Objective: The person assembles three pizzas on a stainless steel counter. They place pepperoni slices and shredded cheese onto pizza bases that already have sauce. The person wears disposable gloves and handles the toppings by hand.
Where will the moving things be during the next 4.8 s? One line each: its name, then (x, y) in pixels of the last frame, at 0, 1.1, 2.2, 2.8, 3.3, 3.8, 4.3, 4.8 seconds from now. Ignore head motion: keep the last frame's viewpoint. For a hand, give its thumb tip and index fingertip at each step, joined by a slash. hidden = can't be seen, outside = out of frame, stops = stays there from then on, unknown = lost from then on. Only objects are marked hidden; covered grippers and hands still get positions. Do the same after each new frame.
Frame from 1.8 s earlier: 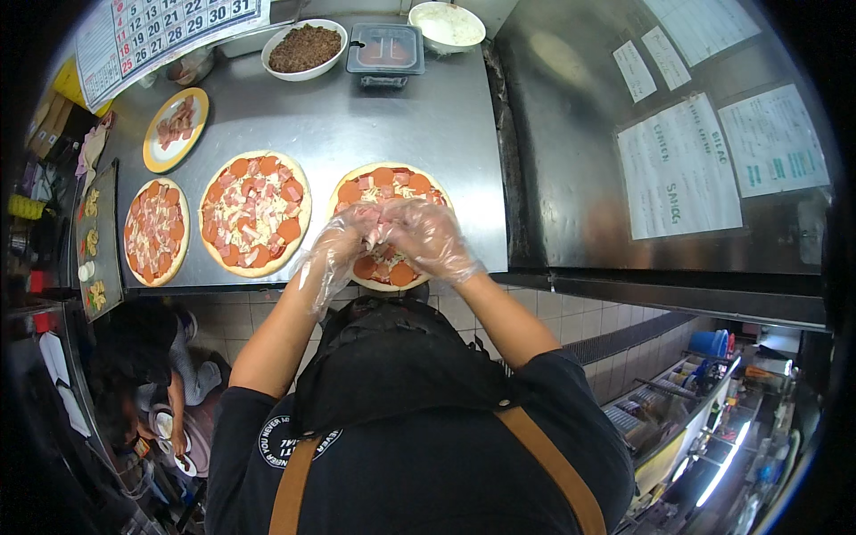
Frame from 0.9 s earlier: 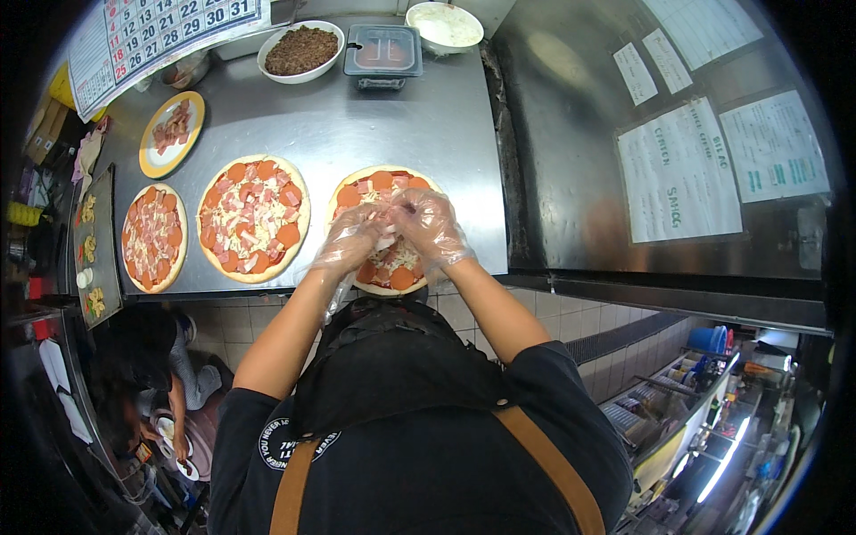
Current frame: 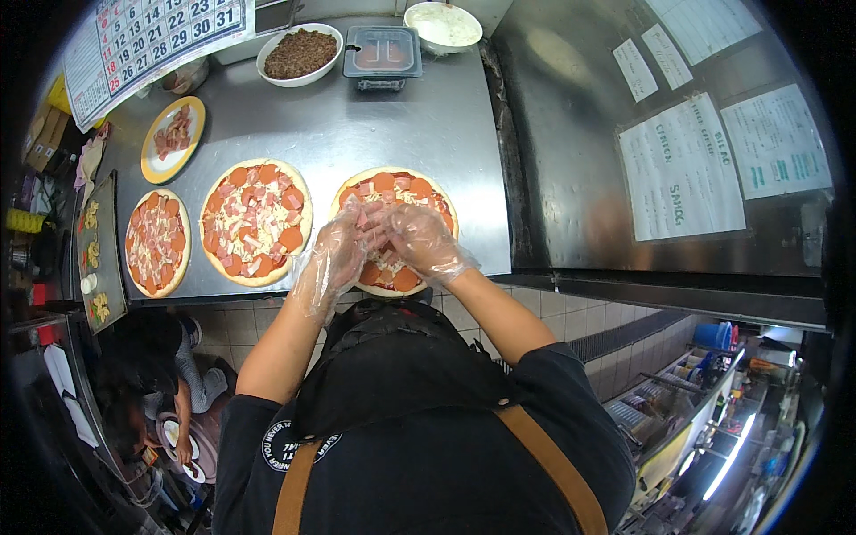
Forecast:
handful of pink bacon pieces: (372, 227) (368, 231) (385, 230) (370, 229) (395, 214) (396, 214) (389, 223) (384, 228)
left hand: (355, 199)/(381, 203) (333, 190)/(382, 201) (385, 233)/(373, 231) (371, 230)/(368, 223) (392, 215)/(388, 211) (387, 212)/(385, 210) (389, 230)/(380, 222) (387, 231)/(377, 228)
right hand: (388, 233)/(379, 220) (366, 241)/(366, 229) (407, 225)/(409, 216) (410, 209)/(413, 209) (411, 212)/(413, 211) (406, 216)/(412, 213) (409, 215)/(415, 212) (427, 208)/(433, 206)

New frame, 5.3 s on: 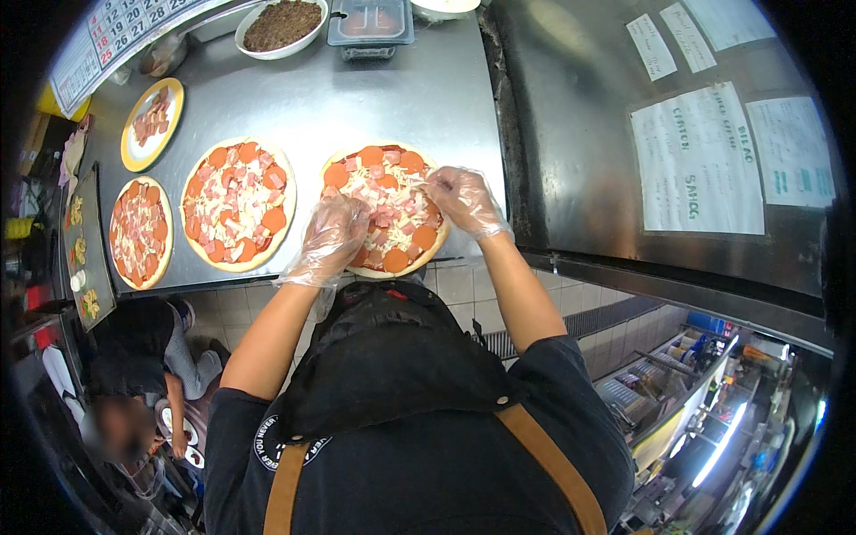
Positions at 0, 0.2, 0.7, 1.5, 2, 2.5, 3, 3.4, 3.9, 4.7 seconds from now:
handful of pink bacon pieces: (364, 217) (362, 224) (369, 224) (335, 208) (367, 208) (364, 192) (333, 176) (372, 200) (380, 210) (407, 210)
left hand: (364, 217)/(360, 211) (358, 232)/(360, 224) (365, 235)/(365, 219) (331, 213)/(334, 202) (363, 210)/(362, 207) (365, 191)/(362, 193) (340, 183)/(336, 176) (374, 197)/(372, 195) (381, 208)/(377, 204) (405, 212)/(402, 212)
right hand: (427, 189)/(433, 184) (404, 210)/(409, 205) (409, 223)/(412, 227) (375, 222)/(379, 218) (374, 211)/(382, 210) (402, 171)/(408, 176) (411, 192)/(414, 189) (409, 197)/(416, 195) (433, 207)/(435, 206) (409, 213)/(414, 218)

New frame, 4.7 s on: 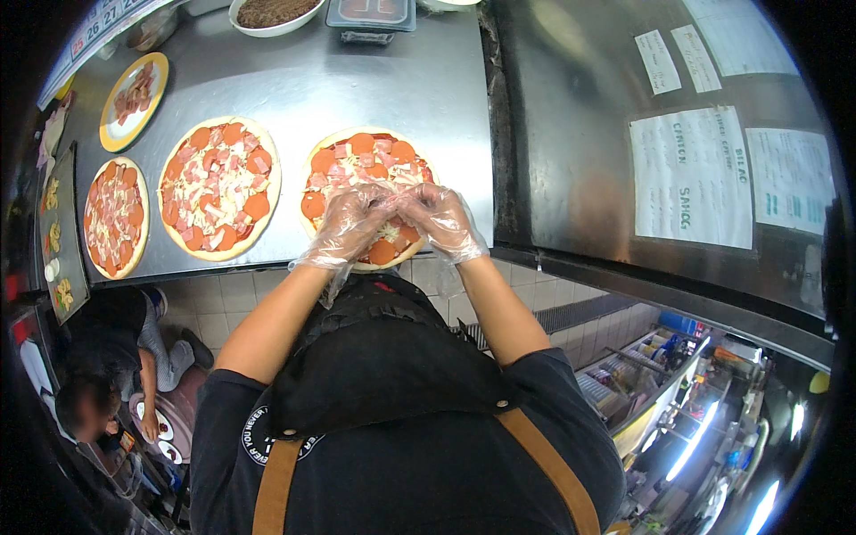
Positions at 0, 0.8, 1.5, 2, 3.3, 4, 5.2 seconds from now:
handful of pink bacon pieces: (396, 201) (391, 212) (356, 227) (314, 206) (331, 223) (316, 222) (316, 193)
left hand: (395, 203)/(390, 202) (386, 217)/(381, 215) (352, 227)/(352, 219) (315, 218)/(313, 210) (333, 231)/(331, 220) (320, 232)/(314, 217) (327, 218)/(320, 204)
right hand: (398, 205)/(402, 210) (402, 214)/(401, 207) (413, 215)/(417, 209) (408, 221)/(413, 217) (420, 189)/(423, 188) (386, 195)/(396, 187) (404, 155)/(407, 155)

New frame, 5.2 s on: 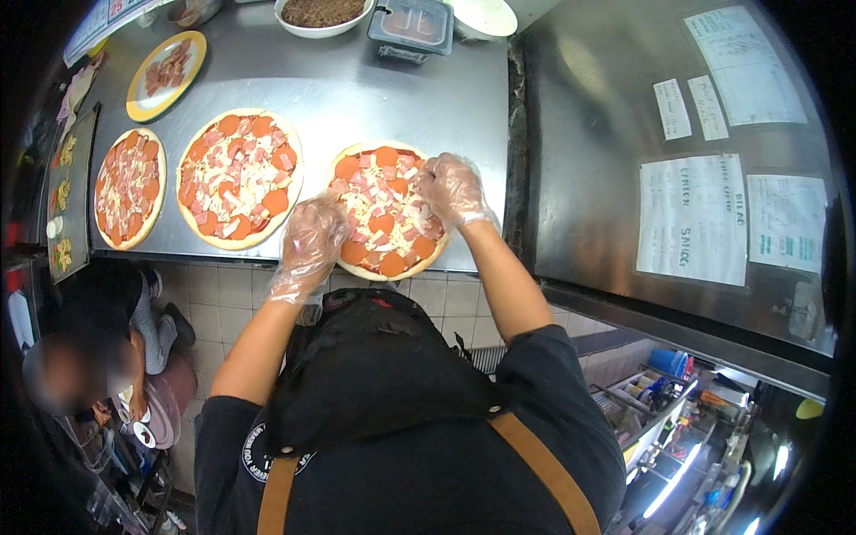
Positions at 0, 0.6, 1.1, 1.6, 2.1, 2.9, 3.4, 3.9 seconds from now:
handful of pink bacon pieces: (337, 198) (334, 208) (339, 205) (346, 215) (350, 213) (322, 213) (329, 216) (350, 215)
left hand: (344, 224)/(339, 210) (337, 225)/(336, 204) (343, 225)/(340, 205) (348, 229)/(349, 214) (353, 229)/(354, 212) (324, 222)/(322, 210) (331, 224)/(330, 211) (350, 227)/(347, 216)
right hand: (425, 174)/(428, 174) (411, 195)/(417, 189) (446, 201)/(447, 201) (420, 199)/(428, 195) (439, 191)/(442, 187) (373, 172)/(382, 167) (416, 163)/(416, 162) (440, 204)/(442, 200)

